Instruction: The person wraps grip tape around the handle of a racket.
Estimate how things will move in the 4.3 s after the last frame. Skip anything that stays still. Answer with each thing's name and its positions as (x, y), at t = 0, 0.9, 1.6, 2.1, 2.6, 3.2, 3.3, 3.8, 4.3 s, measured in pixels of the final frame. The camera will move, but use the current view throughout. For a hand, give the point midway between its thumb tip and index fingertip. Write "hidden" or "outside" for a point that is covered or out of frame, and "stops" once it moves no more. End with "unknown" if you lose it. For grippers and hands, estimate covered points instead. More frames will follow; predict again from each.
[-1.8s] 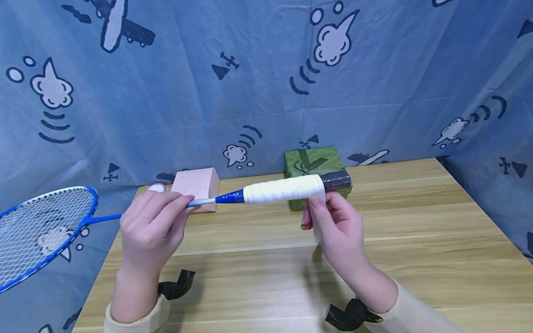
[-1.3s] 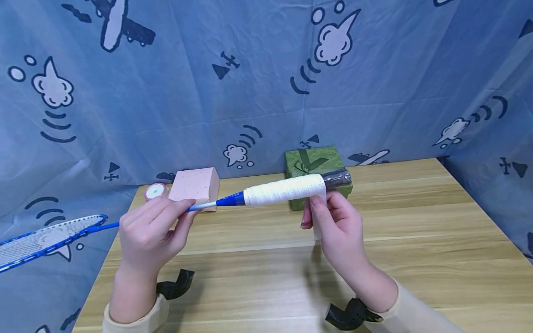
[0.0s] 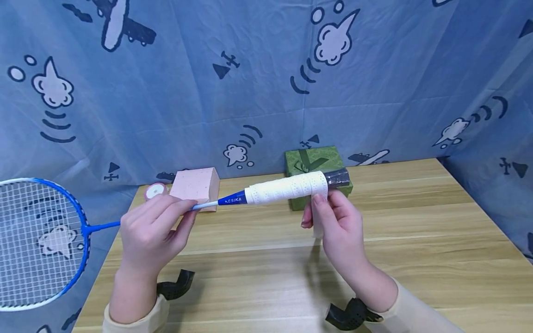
blue and white badminton racket: (197, 207) (205, 195) (204, 198) (219, 195) (225, 196) (228, 196) (228, 195) (229, 198) (223, 195)
white grip tape: (291, 187) (312, 180) (314, 180) (343, 179) (350, 177) (350, 177) (350, 177) (346, 178) (339, 178)
left hand: (204, 205) (178, 192) (171, 197) (189, 192) (199, 192) (202, 194) (203, 194) (204, 196) (195, 194)
right hand: (321, 199) (344, 184) (345, 193) (378, 191) (387, 190) (386, 190) (386, 189) (379, 188) (375, 188)

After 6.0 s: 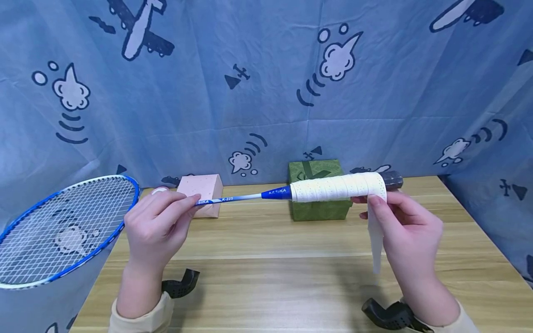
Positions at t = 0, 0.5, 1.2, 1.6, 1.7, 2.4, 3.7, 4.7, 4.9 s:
right hand: (378, 199) (378, 197) (380, 194) (384, 192) (384, 192) (385, 193) stops

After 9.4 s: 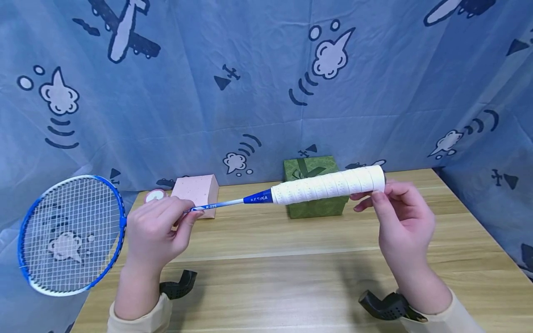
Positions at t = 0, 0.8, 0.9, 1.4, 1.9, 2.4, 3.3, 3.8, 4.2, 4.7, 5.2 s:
blue and white badminton racket: (213, 206) (216, 207) (215, 207) (213, 207) (214, 209) (215, 211) (220, 216) (222, 218) (225, 219) (217, 212) (215, 210)
white grip tape: (331, 185) (331, 188) (331, 186) (329, 187) (330, 188) (331, 192) (331, 210) (332, 217) (335, 217) (329, 203) (326, 197)
left hand: (205, 210) (211, 210) (211, 208) (212, 207) (213, 210) (215, 212) (219, 215) (221, 216) (223, 217) (215, 212) (211, 208)
right hand: (383, 193) (384, 194) (383, 194) (381, 196) (384, 196) (393, 183) (373, 188) (372, 192) (378, 187) (372, 188) (373, 187)

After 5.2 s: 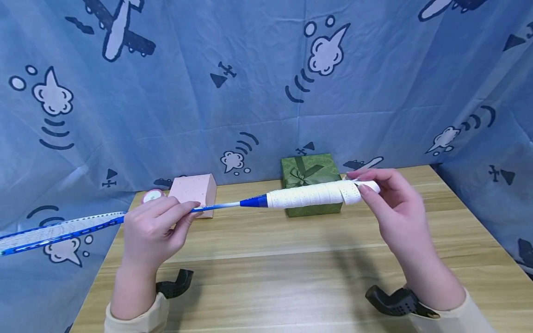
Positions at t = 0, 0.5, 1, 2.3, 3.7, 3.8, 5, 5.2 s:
white grip tape: (323, 194) (321, 198) (320, 184) (313, 182) (311, 180) (311, 180) (313, 189) (313, 186)
right hand: (370, 184) (368, 184) (361, 193) (356, 199) (350, 199) (352, 198) (351, 185) (355, 181)

